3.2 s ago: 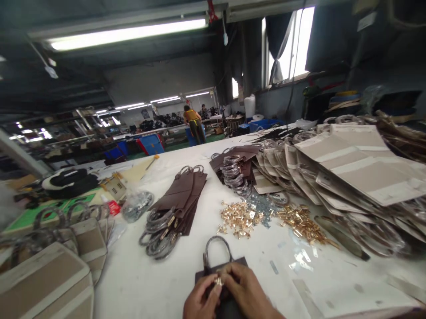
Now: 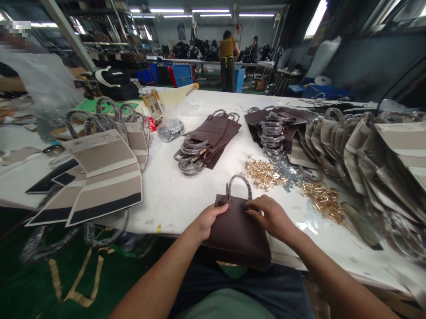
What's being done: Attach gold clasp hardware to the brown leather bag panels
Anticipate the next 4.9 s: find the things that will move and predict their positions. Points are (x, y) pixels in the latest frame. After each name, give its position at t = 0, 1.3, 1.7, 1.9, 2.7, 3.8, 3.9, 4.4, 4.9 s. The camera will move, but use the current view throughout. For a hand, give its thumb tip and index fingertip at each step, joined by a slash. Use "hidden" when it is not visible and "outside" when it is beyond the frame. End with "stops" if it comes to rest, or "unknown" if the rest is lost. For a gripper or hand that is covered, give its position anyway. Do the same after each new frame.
brown leather bag panel with handles and beige backing: (238, 232) (230, 226) (229, 226) (230, 227) (234, 228) (242, 221) (242, 221) (242, 222) (251, 216)

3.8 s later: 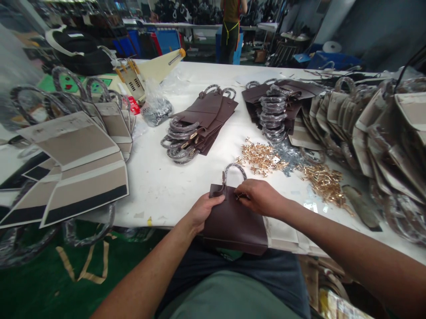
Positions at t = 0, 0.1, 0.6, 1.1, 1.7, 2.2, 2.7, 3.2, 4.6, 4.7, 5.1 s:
small gold clasp: (237, 197) (237, 196) (236, 198) (242, 195) (241, 194) (239, 200) (244, 202) (241, 201) (239, 201) (240, 201) (245, 203)
right hand: (243, 198)/(236, 197) (243, 198)/(236, 196) (242, 200)/(237, 199) (247, 200)/(240, 197) (246, 197)/(238, 195) (241, 201)/(238, 199) (241, 202)/(240, 201) (241, 202)/(240, 201) (235, 203)/(238, 201) (235, 203)/(237, 201) (239, 201)/(238, 200)

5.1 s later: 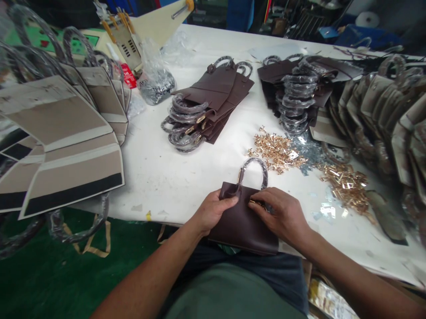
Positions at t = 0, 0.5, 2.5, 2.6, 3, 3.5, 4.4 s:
brown leather bag panel with handles and beige backing: (243, 222) (244, 222) (242, 248) (238, 238) (235, 238) (235, 238) (240, 240)
right hand: (253, 203)/(251, 201) (250, 200)/(250, 199) (239, 225)/(241, 223) (236, 215)/(239, 210) (236, 208)/(231, 199) (232, 203)/(231, 200) (233, 203)/(232, 199)

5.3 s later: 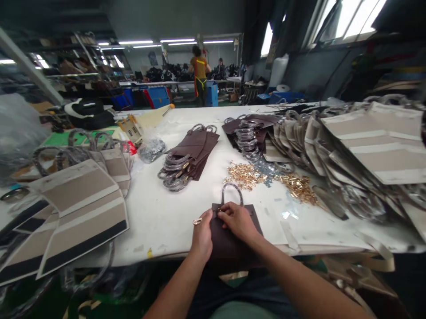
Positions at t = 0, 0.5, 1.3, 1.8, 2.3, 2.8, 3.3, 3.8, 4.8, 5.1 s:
brown leather bag panel with handles and beige backing: (231, 239) (225, 233) (230, 238) (229, 241) (229, 243) (229, 242) (226, 244) (228, 244) stops
small gold clasp: hidden (232, 208) (226, 215) (225, 213) (228, 210) hidden hidden hidden hidden hidden
left hand: (212, 210)/(213, 211) (211, 209)/(214, 208) (228, 221)/(231, 207) (227, 217)/(224, 214) (230, 210)/(226, 213) (240, 204)/(236, 210) (247, 212)/(244, 211) (237, 218)/(234, 209) (239, 218)/(239, 212) (241, 216)/(240, 215)
right hand: (218, 215)/(219, 214) (313, 201)/(312, 196) (312, 214)/(308, 212) (317, 221)/(320, 223) (240, 218)/(241, 222) (245, 223)/(240, 216) (240, 232)/(239, 235) (245, 210)/(245, 215) (249, 222)/(244, 218) (251, 223)/(247, 223)

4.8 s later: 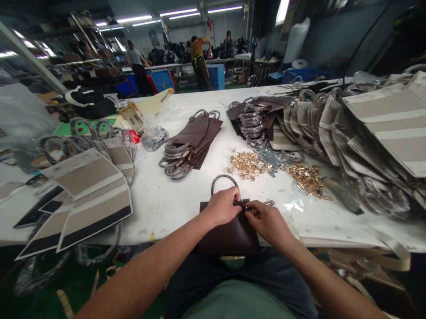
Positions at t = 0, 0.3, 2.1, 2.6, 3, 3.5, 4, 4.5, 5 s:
brown leather bag panel with handles and beige backing: (230, 232) (231, 233) hidden (87, 197) stops
stack of brown leather bag panels with wrapped handles: (194, 139) (194, 139) (194, 139) (194, 139) (189, 143) (193, 149) (200, 196) (201, 194) (190, 200)

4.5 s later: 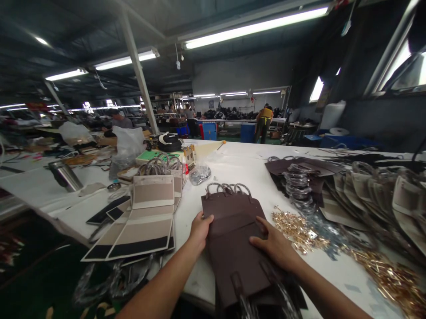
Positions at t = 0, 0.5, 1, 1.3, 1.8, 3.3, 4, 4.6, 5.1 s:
stack of brown leather bag panels with wrapped handles: (241, 244) (233, 246) (230, 248) (237, 257) (239, 255) (277, 309) outside outside (362, 312)
left hand: (217, 213)/(214, 210) (190, 228)/(188, 216) (212, 221)/(210, 215) (217, 228)/(215, 226) (226, 236)/(226, 231) unknown
right hand: (253, 236)/(257, 217) (260, 234)/(261, 222) (257, 226)/(260, 214) (263, 218)/(263, 218) (264, 217)/(264, 213) (283, 270)/(276, 254) unknown

